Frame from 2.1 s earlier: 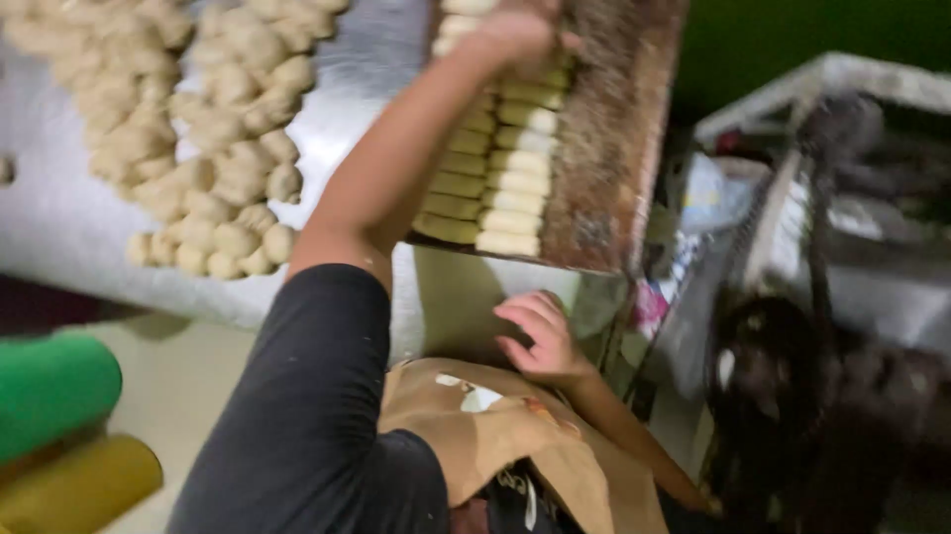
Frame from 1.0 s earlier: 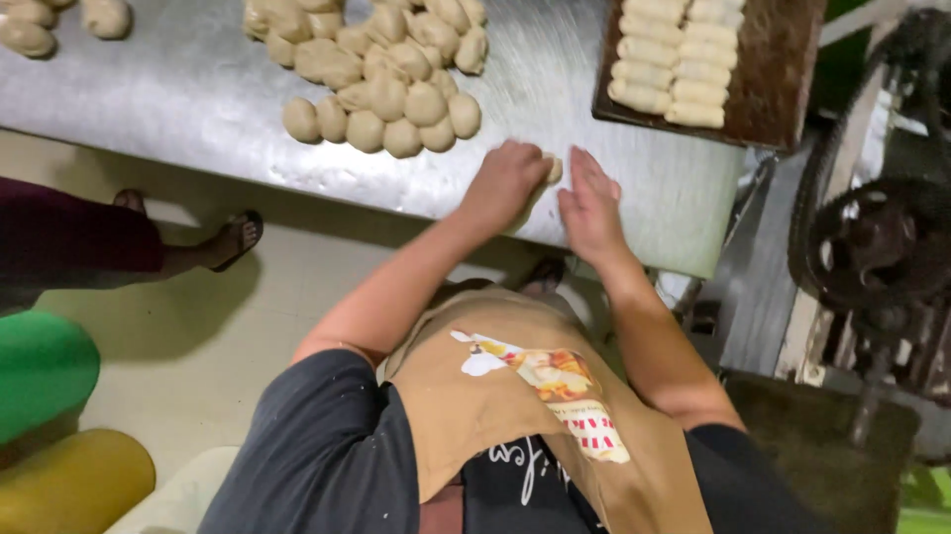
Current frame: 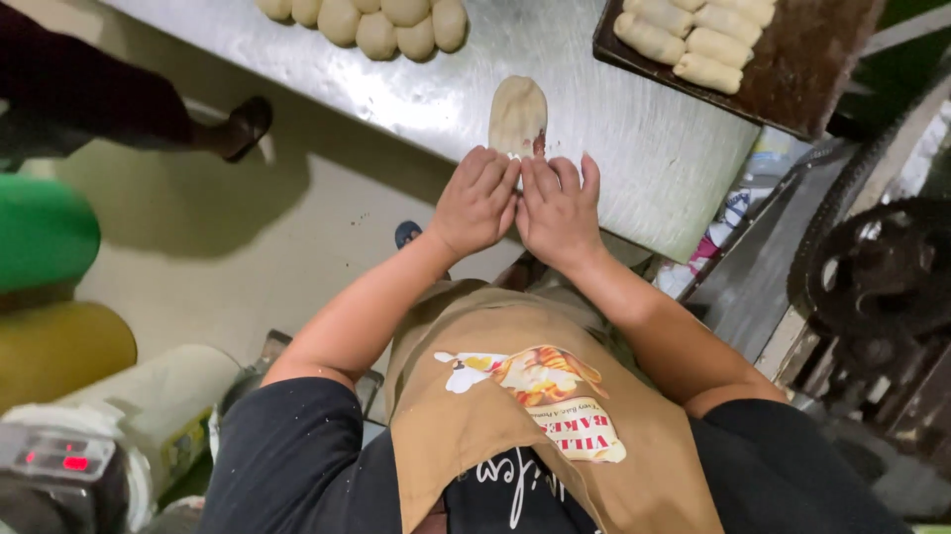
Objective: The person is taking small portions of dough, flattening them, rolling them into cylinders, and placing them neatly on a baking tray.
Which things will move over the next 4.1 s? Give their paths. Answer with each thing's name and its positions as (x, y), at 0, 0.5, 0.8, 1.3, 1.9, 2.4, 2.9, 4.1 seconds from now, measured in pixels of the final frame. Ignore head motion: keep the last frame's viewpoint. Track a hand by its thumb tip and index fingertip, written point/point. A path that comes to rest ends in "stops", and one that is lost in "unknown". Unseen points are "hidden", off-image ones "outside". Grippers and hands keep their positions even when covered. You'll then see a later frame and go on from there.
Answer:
small dough portion: (519, 119) (501, 127) (501, 122) (521, 116) (523, 124) (504, 147) (548, 148) outside
left hand: (519, 195)/(520, 160) (470, 194)/(481, 170) (479, 184)/(478, 165) (517, 84)/(511, 61) (510, 117)/(507, 111) (503, 160)/(494, 139) (530, 163)/(542, 136) outside
right hand: (520, 197)/(523, 160) (501, 204)/(502, 170) (498, 213)/(494, 174) (510, 100)/(522, 50) (516, 134)/(531, 113) (505, 164)/(523, 144) (543, 158)/(554, 139) outside

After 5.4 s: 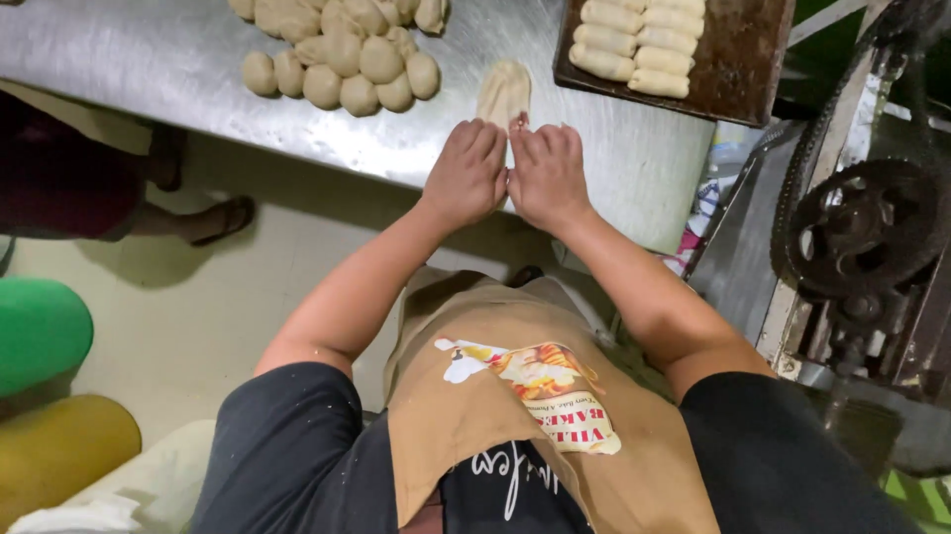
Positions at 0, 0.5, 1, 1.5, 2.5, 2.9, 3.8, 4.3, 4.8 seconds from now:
small dough portion: (504, 98) (512, 110) (494, 89) (506, 93) (494, 107) (496, 118) outside outside hidden
left hand: (512, 169)/(507, 139) (496, 203)/(491, 183) (491, 74)/(490, 64) (500, 68)/(495, 43) (492, 115)/(480, 103) (485, 137)/(473, 116) unknown
right hand: (508, 172)/(510, 137) (520, 190)/(502, 164) (487, 80)/(503, 34) (502, 83)/(513, 43) (484, 116)/(501, 108) (494, 134)/(509, 110) (742, 138)/(744, 138) (769, 102)/(769, 105) (628, 135)/(631, 132)

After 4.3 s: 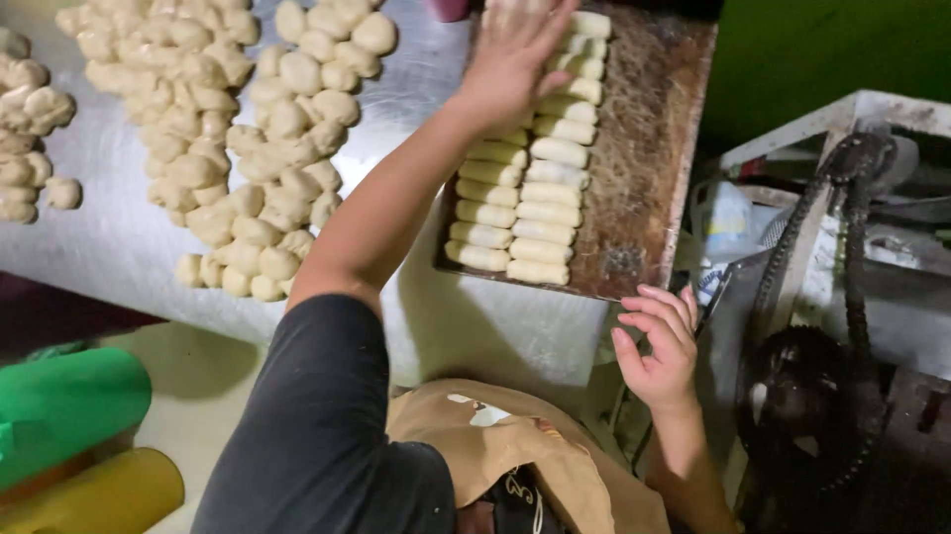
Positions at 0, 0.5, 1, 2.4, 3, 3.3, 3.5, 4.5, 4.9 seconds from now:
small dough portion: hidden hidden (360, 313) (355, 327) (376, 330) (373, 322) (373, 320) (373, 358) (417, 308)
left hand: (565, 76)/(566, 12) (330, 62)/(321, 53) (354, 335)/(349, 296) (350, 391)/(347, 361) (360, 311)/(349, 316) (365, 322)/(351, 313) (361, 318)/(349, 297) (366, 373)/(367, 350) (399, 322)/(407, 296)
right hand: (620, 327)/(623, 326) (463, 368)/(465, 366) (355, 365)/(378, 316) (370, 391)/(371, 366) (367, 323)/(375, 311) (368, 329)/(378, 307) (370, 320)/(370, 292) (362, 382)/(377, 356) (512, 369)/(528, 349)

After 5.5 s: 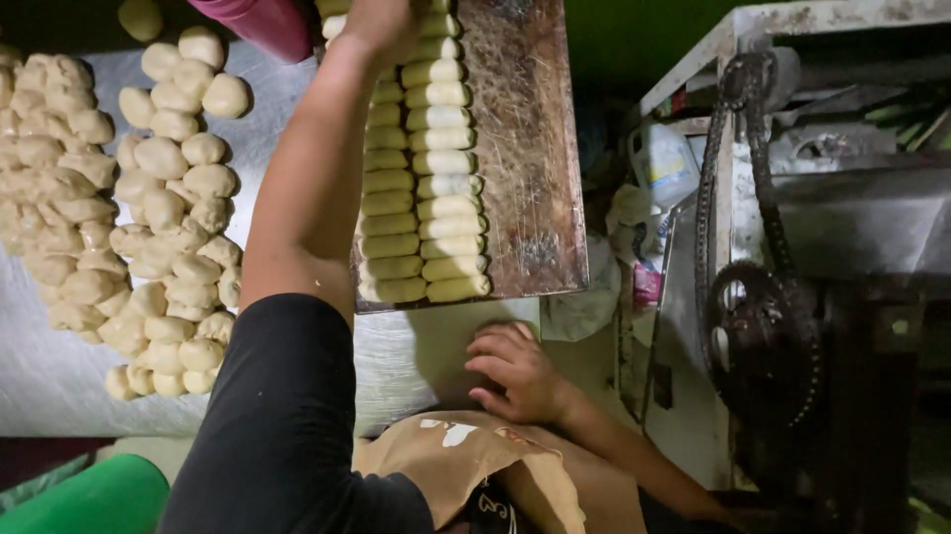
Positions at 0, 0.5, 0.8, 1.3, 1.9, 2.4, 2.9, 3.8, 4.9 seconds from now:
small dough portion: (374, 182) (402, 14) (402, 14) hidden hidden hidden hidden hidden hidden
small dough portion: (226, 95) (171, 114) (142, 124) (301, 396) (297, 391) (297, 421) (295, 411) (330, 402) (308, 435)
right hand: (470, 396)/(469, 369) (448, 404)/(446, 388) (439, 403)/(441, 379) (329, 422)/(345, 374) (325, 428)/(306, 407) (342, 473)/(329, 452) (328, 475)/(316, 448) (318, 406)/(321, 384) (305, 447)/(314, 418)

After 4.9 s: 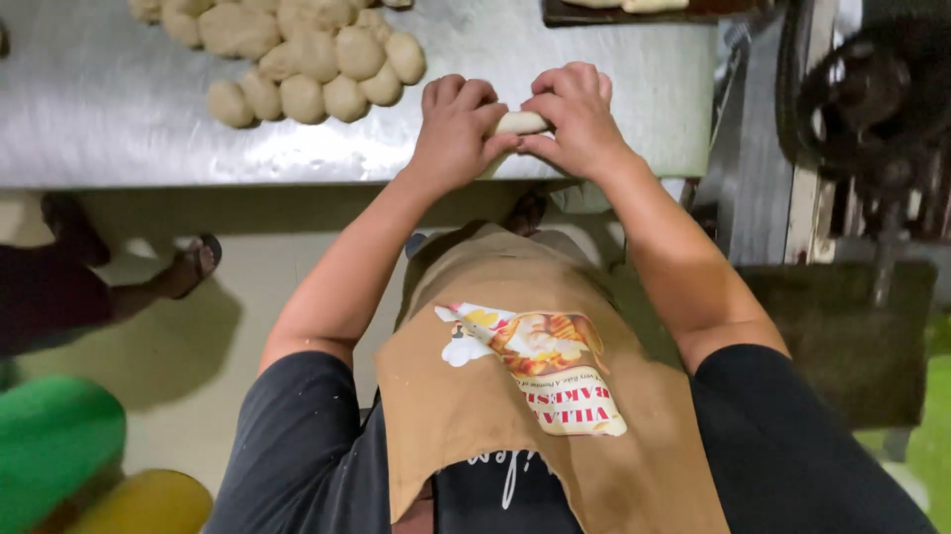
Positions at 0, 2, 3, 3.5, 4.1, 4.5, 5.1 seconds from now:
small dough portion: (520, 123) hidden hidden hidden outside outside hidden
right hand: (511, 142)/(522, 109) (701, 66)/(695, 60) outside outside outside outside outside

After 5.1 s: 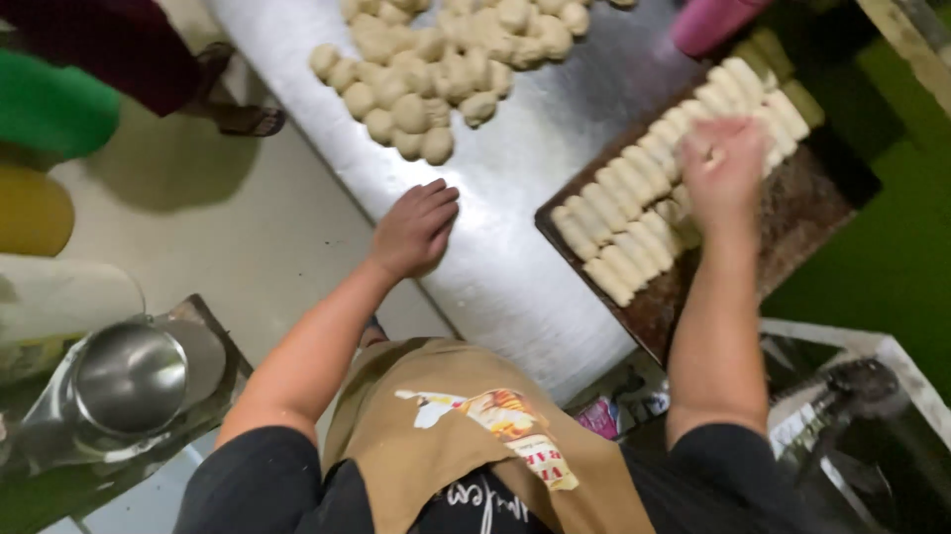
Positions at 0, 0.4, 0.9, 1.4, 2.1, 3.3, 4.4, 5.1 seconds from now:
small dough portion: (412, 114) (408, 118) (461, 219) (462, 216) (449, 225) (446, 246) (433, 256) (618, 317)
left hand: (452, 221)/(458, 209) (412, 131)/(420, 98) (450, 225)/(453, 210) (433, 250)/(452, 223) (397, 304)/(413, 269) (448, 239)/(445, 223) (406, 255)/(417, 235) (594, 319)/(626, 291)
right hand: (689, 143)/(701, 134) (462, 294)/(465, 277) (456, 261)/(487, 241) (423, 248)/(462, 220) (421, 285)/(432, 270) (434, 241)/(462, 237) (407, 266)/(430, 250) (609, 327)/(626, 315)

